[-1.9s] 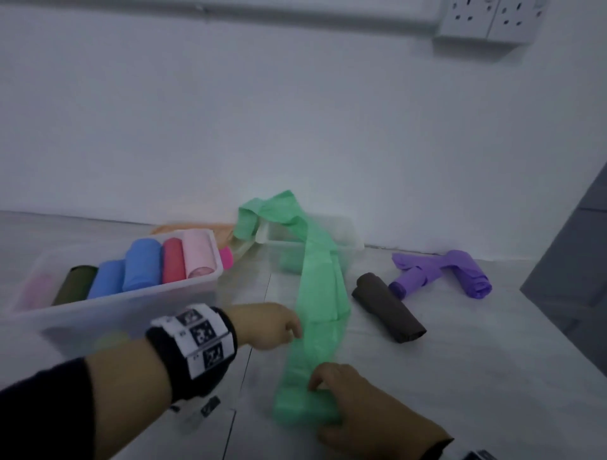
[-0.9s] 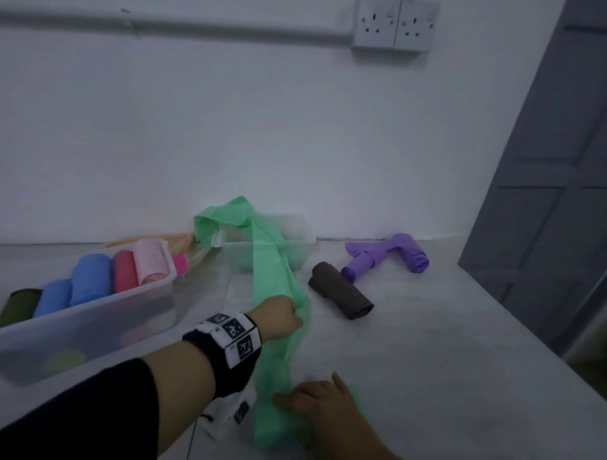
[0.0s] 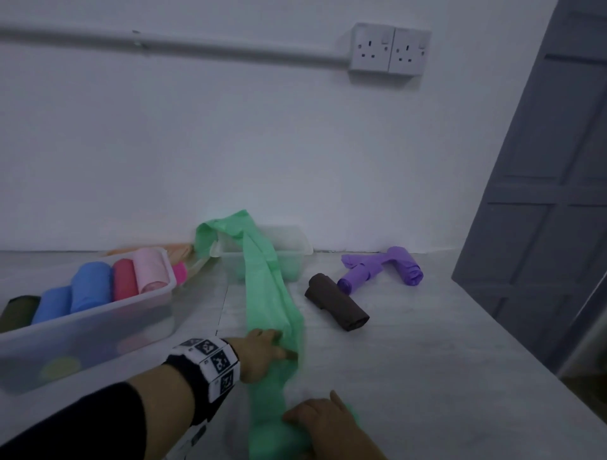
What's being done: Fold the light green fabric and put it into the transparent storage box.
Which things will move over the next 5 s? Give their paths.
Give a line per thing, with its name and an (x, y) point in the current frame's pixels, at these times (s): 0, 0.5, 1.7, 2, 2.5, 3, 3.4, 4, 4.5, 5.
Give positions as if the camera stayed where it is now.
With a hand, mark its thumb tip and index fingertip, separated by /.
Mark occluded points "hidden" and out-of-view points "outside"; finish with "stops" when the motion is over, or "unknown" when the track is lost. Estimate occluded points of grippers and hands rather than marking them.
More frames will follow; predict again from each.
light green fabric: (271, 322) (273, 326) (264, 317) (265, 318) (256, 324) (252, 325) (251, 324) (262, 332) (258, 327) (251, 343)
left hand: (259, 363)/(287, 350) (276, 370)/(309, 353) (264, 384)/(292, 335) (257, 375)/(282, 334) (255, 387)/(265, 335) (250, 366)/(235, 324) (244, 354)/(232, 322) (244, 357)/(236, 324) (244, 359)/(235, 323) (245, 359)/(231, 322)
right hand: (280, 441)/(277, 426) outside/(271, 442) (280, 404)/(252, 376) (280, 398)/(262, 377) (273, 403)/(255, 392) (273, 390)/(253, 371) (268, 390)/(248, 366) (275, 406)/(262, 388) (275, 391)/(264, 375) (281, 411)/(261, 391)

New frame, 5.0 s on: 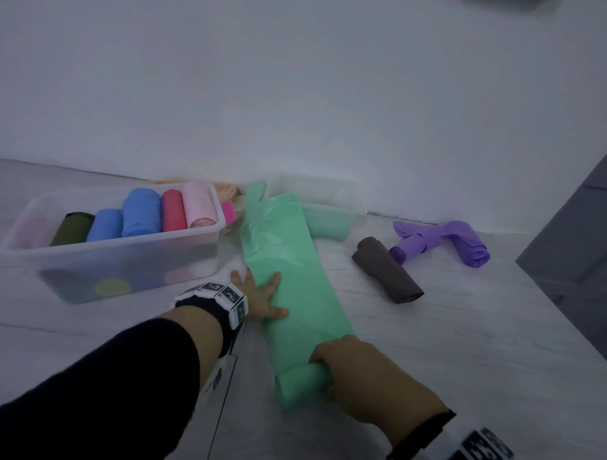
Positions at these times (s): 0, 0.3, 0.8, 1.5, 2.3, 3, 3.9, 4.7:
light green fabric: (299, 299) (299, 297) (294, 295) (309, 307) (311, 306) (307, 311) (313, 321) (313, 324)
left hand: (288, 313)/(274, 272) (287, 314)/(274, 272) (285, 313)/(271, 270) (280, 297)/(277, 273) (290, 314)/(283, 276) (287, 300)/(275, 273) (289, 311)/(268, 270) (285, 306)/(272, 272)
right hand: (326, 375)/(305, 349) (320, 380)/(302, 345) (318, 338)/(310, 326) (331, 397)/(320, 347) (321, 349)/(318, 337) (339, 355)/(321, 343) (333, 384)/(314, 351) (329, 363)/(315, 341)

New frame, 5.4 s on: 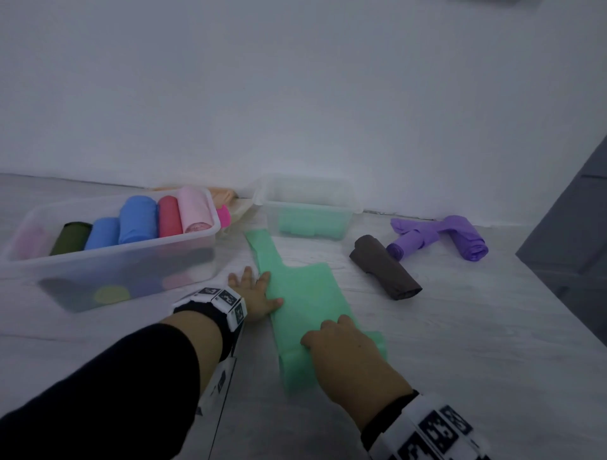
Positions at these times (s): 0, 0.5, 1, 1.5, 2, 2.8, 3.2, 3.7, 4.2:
light green fabric: (309, 321) (305, 317) (305, 324) (308, 328) (307, 326) (307, 330) stops
right hand: (323, 348)/(308, 334) (315, 350)/(305, 328) (317, 353)/(304, 336) (317, 350)/(304, 330) (309, 353)/(305, 332) (319, 354)/(301, 323) (326, 347)/(310, 328) (323, 343)/(307, 316) (318, 343)/(307, 319)

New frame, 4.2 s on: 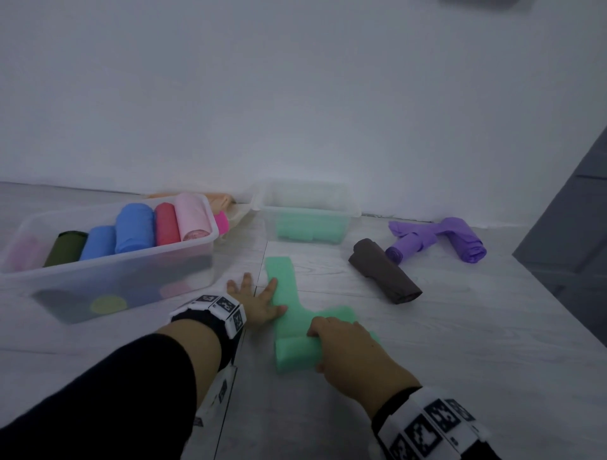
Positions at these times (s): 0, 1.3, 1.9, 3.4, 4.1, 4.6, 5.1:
light green fabric: (303, 340) (307, 355) (302, 348) (304, 345) (298, 339) (300, 335) (296, 328)
right hand: (320, 351)/(307, 325) (312, 362)/(302, 337) (317, 342)/(302, 323) (310, 352)/(298, 326) (303, 352)/(292, 318) (300, 342)/(289, 314) (297, 317)/(291, 305)

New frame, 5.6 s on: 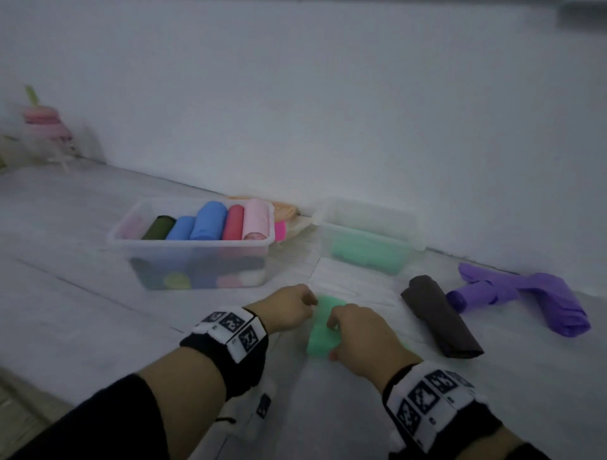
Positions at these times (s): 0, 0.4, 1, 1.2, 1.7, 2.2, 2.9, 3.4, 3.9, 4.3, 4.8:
light green fabric: (324, 334) (329, 337) (333, 328) (331, 327) (333, 324) (332, 313) (350, 309) (373, 292) (374, 285) (390, 286) (396, 249)
small transparent storage box: (367, 237) (367, 237) (367, 237) (367, 237) (367, 237) (367, 237) (367, 237) (367, 237) (365, 228) (362, 240) (358, 264)
left hand: (313, 313)/(316, 299) (322, 345)/(326, 325) (317, 321)/(307, 319) (312, 312)/(309, 311) (315, 333)/(301, 338) (336, 326)/(336, 333) (338, 291)/(346, 276) (365, 236)/(346, 239) (368, 229)/(370, 238) (358, 259)/(355, 253) (353, 298)/(363, 287)
right hand: (328, 349)/(327, 317) (334, 346)/(321, 323) (329, 334)/(334, 309) (335, 336)/(337, 313) (341, 322)/(337, 305) (343, 323)/(340, 303) (337, 300)/(346, 274) (362, 278)/(372, 253) (365, 279)/(376, 256) (380, 281)/(393, 252) (382, 257)/(393, 220)

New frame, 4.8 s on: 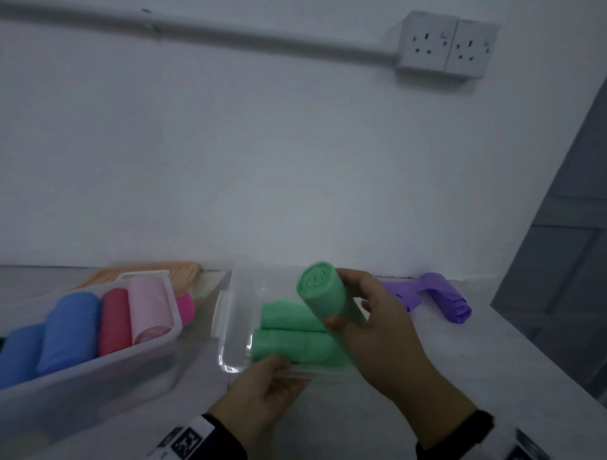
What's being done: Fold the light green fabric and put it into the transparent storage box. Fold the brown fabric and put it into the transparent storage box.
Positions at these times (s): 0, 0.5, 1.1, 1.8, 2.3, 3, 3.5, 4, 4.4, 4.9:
light green fabric: (332, 304) (291, 303) (323, 308) (319, 305) (300, 285) stops
small transparent storage box: (289, 321) (294, 341) (300, 333) (300, 334) (287, 305) (289, 295) stops
brown fabric: (378, 345) (378, 345) (378, 345) (378, 345) (378, 345) (383, 361) (393, 446) outside (408, 453) outside
left hand: (295, 366)/(303, 350) (302, 382)/(299, 368) (296, 368)/(304, 363) (293, 377)/(299, 371) (283, 338)/(286, 328) (292, 344)/(299, 357) (350, 401)/(345, 392) (381, 440)/(365, 412) (347, 407)/(351, 389) (310, 445)/(327, 438)
right hand: (323, 321)/(329, 283) (293, 320)/(280, 280) (298, 319)/(278, 282) (310, 314)/(286, 281) (343, 257)/(331, 247) (360, 358)/(376, 357) (360, 396)/(338, 419) (382, 370)/(386, 395) outside/(363, 415) outside/(356, 448)

